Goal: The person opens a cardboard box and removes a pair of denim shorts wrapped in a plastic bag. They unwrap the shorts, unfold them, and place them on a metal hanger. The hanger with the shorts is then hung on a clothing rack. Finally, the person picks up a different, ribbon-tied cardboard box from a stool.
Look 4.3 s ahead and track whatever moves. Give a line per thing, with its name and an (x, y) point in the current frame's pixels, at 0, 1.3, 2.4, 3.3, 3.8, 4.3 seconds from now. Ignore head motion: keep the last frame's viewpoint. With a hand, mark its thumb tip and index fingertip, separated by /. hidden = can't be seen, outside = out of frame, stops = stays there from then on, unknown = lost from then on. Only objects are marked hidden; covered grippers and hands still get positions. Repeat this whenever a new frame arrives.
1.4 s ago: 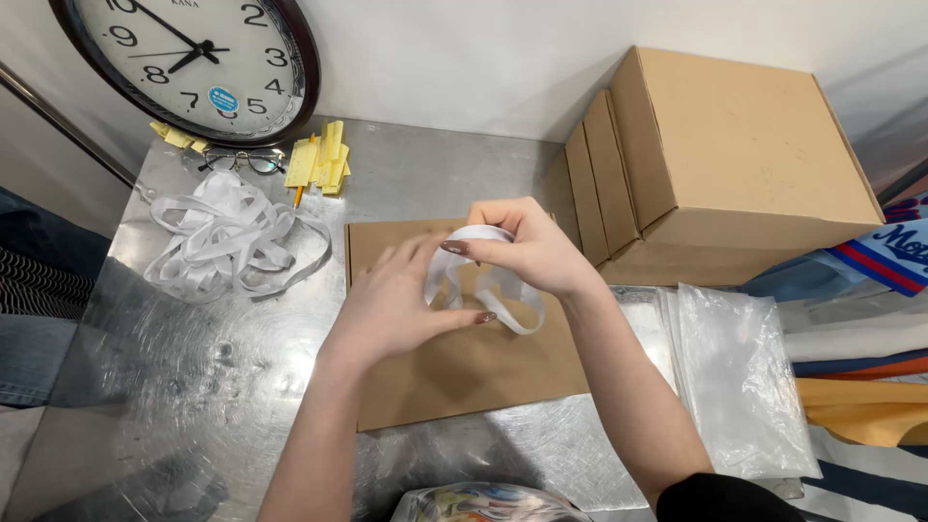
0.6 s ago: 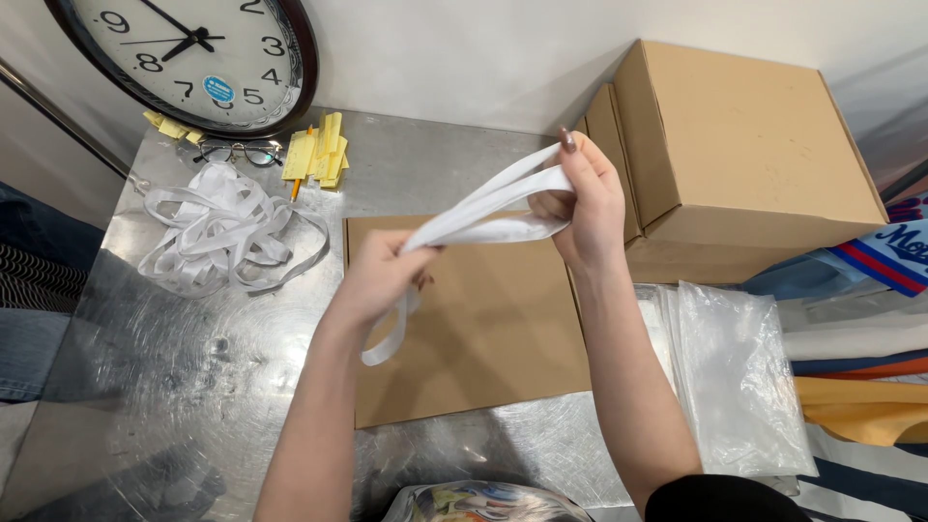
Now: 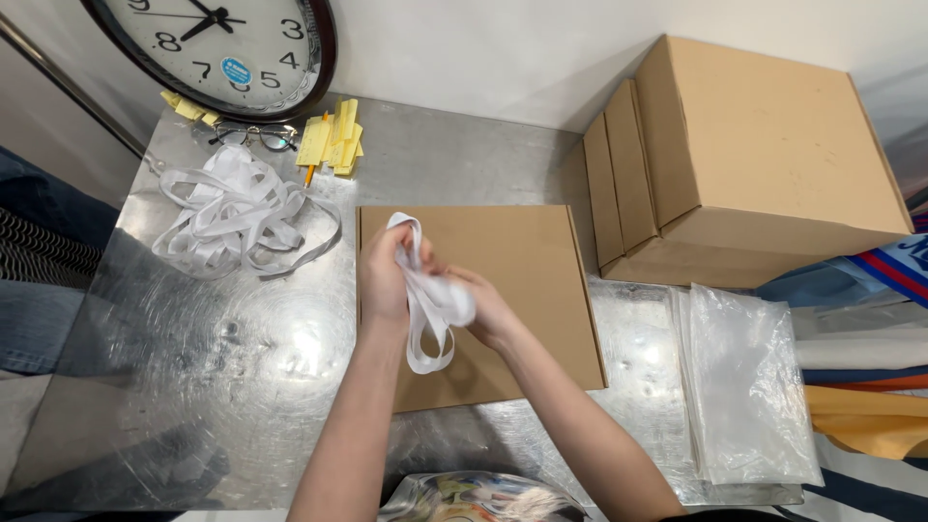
white ribbon: (431, 297) (213, 207) (242, 238) stops
flat brown cardboard box: (478, 304) (478, 304) (474, 291) (483, 246) (490, 227) (478, 200)
left hand: (411, 223)/(406, 247) (252, 188)/(176, 161) (388, 257)/(368, 264) (362, 259)/(353, 225) (367, 246)/(345, 206) (390, 174)/(364, 163)
right hand: (438, 275)/(430, 274) (461, 255)/(454, 254) (542, 257)/(558, 262) (617, 237)/(618, 218) (631, 225)/(627, 209) (584, 172)/(582, 172)

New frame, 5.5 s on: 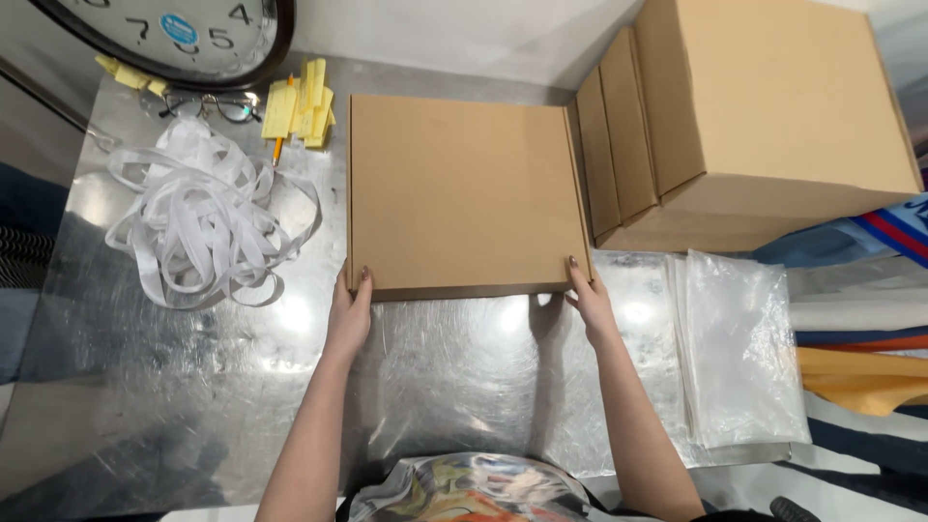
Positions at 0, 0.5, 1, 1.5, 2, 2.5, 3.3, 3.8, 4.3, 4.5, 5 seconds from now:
flat brown cardboard box: (465, 197) (467, 195) (467, 192) (465, 208) (482, 192) (477, 123) (457, 133) stops
left hand: (370, 262)/(349, 258) (352, 256)/(341, 252) (353, 253)/(343, 250) (364, 260)/(344, 278) (372, 228)/(362, 271) (356, 16)/outside (356, 123)/(330, 96) (410, 207)/(359, 193) (400, 202)/(367, 208) (407, 203)/(376, 212) (416, 199)/(382, 199)
right hand: (566, 257)/(581, 260) (570, 250)/(585, 253) (572, 246)/(585, 254) (568, 250)/(588, 270) (634, 232)/(617, 266) (622, 53)/(710, 24) (556, 136)/(574, 103) (500, 210)/(535, 200) (483, 207)/(503, 222) (482, 206)/(499, 214) (491, 204)/(505, 203)

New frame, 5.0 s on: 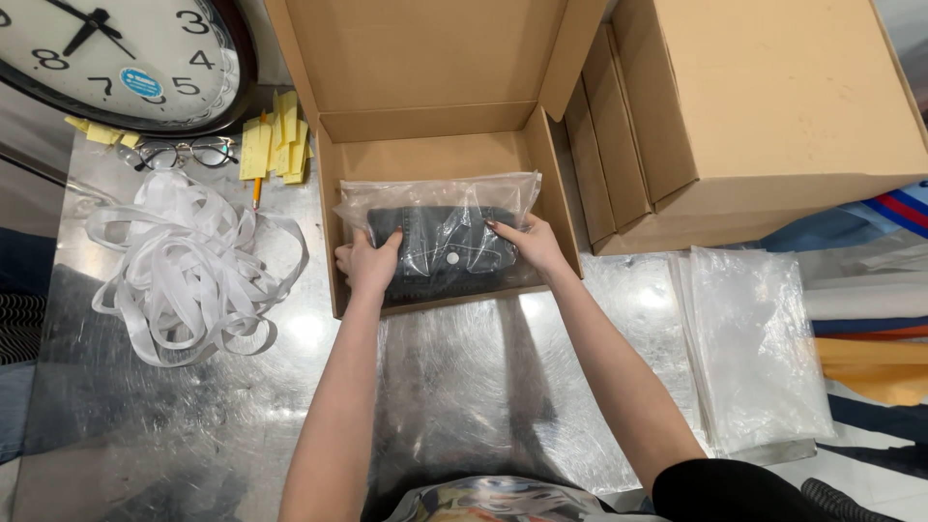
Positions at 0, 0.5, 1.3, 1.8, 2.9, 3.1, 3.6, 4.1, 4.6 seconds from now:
flat brown cardboard box: (439, 162) (439, 162) (439, 162) (439, 162) (440, 141) (439, 142) (455, 203) (452, 229) (447, 216)
dark gray denim shorts: (441, 249) (451, 239) (696, 373) (674, 366) (658, 358) stops
clear plastic bag: (441, 235) (455, 220) (705, 364) (684, 361) (662, 354) stops
left hand: (401, 230)/(368, 231) (412, 211)/(364, 212) (681, 332)/(651, 310) (664, 341)/(631, 298) (280, 25)/(290, 64) (286, 45)/(298, 84) (343, 215)/(317, 196) (348, 381)/(352, 336) (333, 311)/(306, 290)
right hand: (478, 228)/(494, 223) (503, 220)/(521, 204) (763, 396)/(761, 406) (744, 401)/(777, 422) (580, 31)/(572, 61) (578, 49)/(573, 81) (575, 205)/(588, 179) (594, 328)/(599, 275) (579, 271)/(593, 244)

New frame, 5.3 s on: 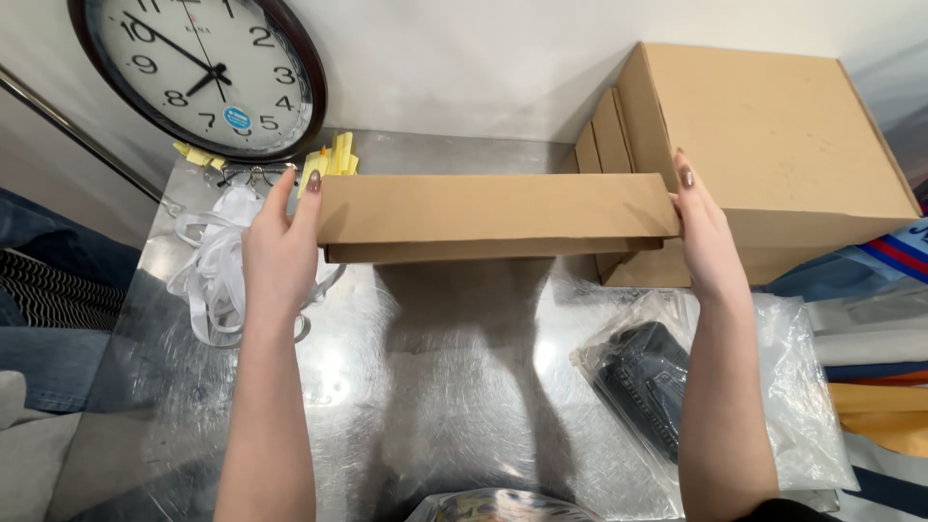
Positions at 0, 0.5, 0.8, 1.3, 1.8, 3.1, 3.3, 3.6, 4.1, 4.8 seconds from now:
flat brown cardboard box: (493, 215) (493, 207) (491, 259) (471, 266) (458, 263) (861, 131) (850, 120) (837, 105) (797, 198) (797, 198)
clear plastic bag: (648, 377) (648, 377) (648, 377) (648, 377) (648, 377) (648, 377) (648, 377) (648, 377) (690, 392) (650, 395)
left hand: (314, 180)/(291, 173) (353, 189)/(312, 162) (357, 281)/(314, 238) (377, 326)/(355, 315) (342, 317)/(343, 303) (773, 161)/(712, 144) (710, 170)/(671, 158) (587, 250)/(567, 254) (605, 341)/(591, 342) (588, 362)/(578, 361)
right hand: (684, 171)/(680, 147) (646, 184)/(670, 160) (636, 275)/(669, 229) (575, 304)/(596, 285) (575, 289)/(574, 271) (729, 218)/(851, 193) (732, 192)/(865, 169) (751, 180)/(866, 152) (758, 357)/(792, 348) (705, 421)/(710, 421)

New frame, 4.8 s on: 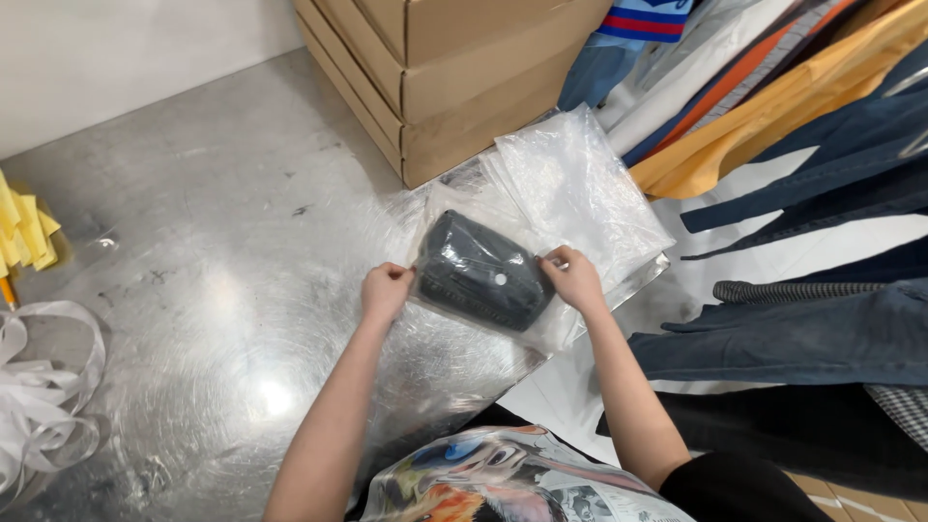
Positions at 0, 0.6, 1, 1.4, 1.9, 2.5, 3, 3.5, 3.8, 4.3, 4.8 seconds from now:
dark gray denim shorts: (483, 271) (334, 317) (322, 327) (328, 320) (317, 327) (270, 366) (244, 377) (228, 382) stops
clear plastic bag: (487, 268) (342, 326) (325, 343) (330, 335) (332, 343) (339, 343) (297, 351) (289, 358) (278, 369) (266, 381) (277, 386)
left hand: (418, 273)/(412, 276) (275, 335)/(260, 351) (287, 357)/(285, 371) (308, 357)/(303, 356) (297, 360)/(305, 356) (344, 363)/(313, 336) (329, 371)/(305, 344) (315, 366)/(299, 355) (365, 313)/(354, 331) (346, 327)/(352, 340) (223, 333)/(238, 332)
right hand: (540, 263)/(545, 259) (400, 335)/(399, 334) (373, 323)/(392, 300) (349, 326)/(368, 314) (321, 368)/(321, 340) (446, 265)/(465, 244) (426, 272)/(430, 264) (415, 292)/(422, 295) (367, 346)/(371, 345) (330, 323)/(312, 319) (269, 328)/(274, 303)

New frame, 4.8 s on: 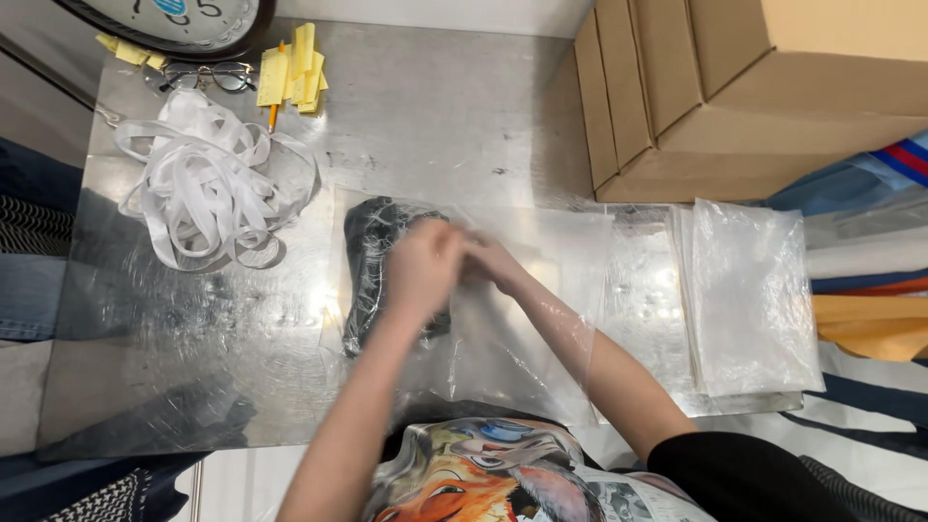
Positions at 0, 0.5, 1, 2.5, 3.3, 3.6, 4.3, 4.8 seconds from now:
dark gray denim shorts: (389, 276) (398, 275) (435, 277) (688, 285) (510, 178) (415, 128) (428, 140) (428, 140)
clear plastic bag: (471, 297) (463, 294) (467, 297) (436, 280) (484, 301) (466, 295) (475, 285) (470, 292)
left hand: (454, 232)/(455, 238) (340, 243)/(331, 256) (325, 253)/(323, 259) (435, 289)/(401, 241) (519, 313)/(507, 272) (449, 290)/(428, 256) (421, 283)/(389, 249) (377, 312)/(353, 298)
right hand: (446, 247)/(451, 230) (404, 253)/(425, 249) (450, 259)/(465, 253) (754, 281)/(764, 277) (586, 145)/(590, 141) (471, 86)/(481, 95) (589, 222)/(619, 207) (604, 309)/(617, 313)

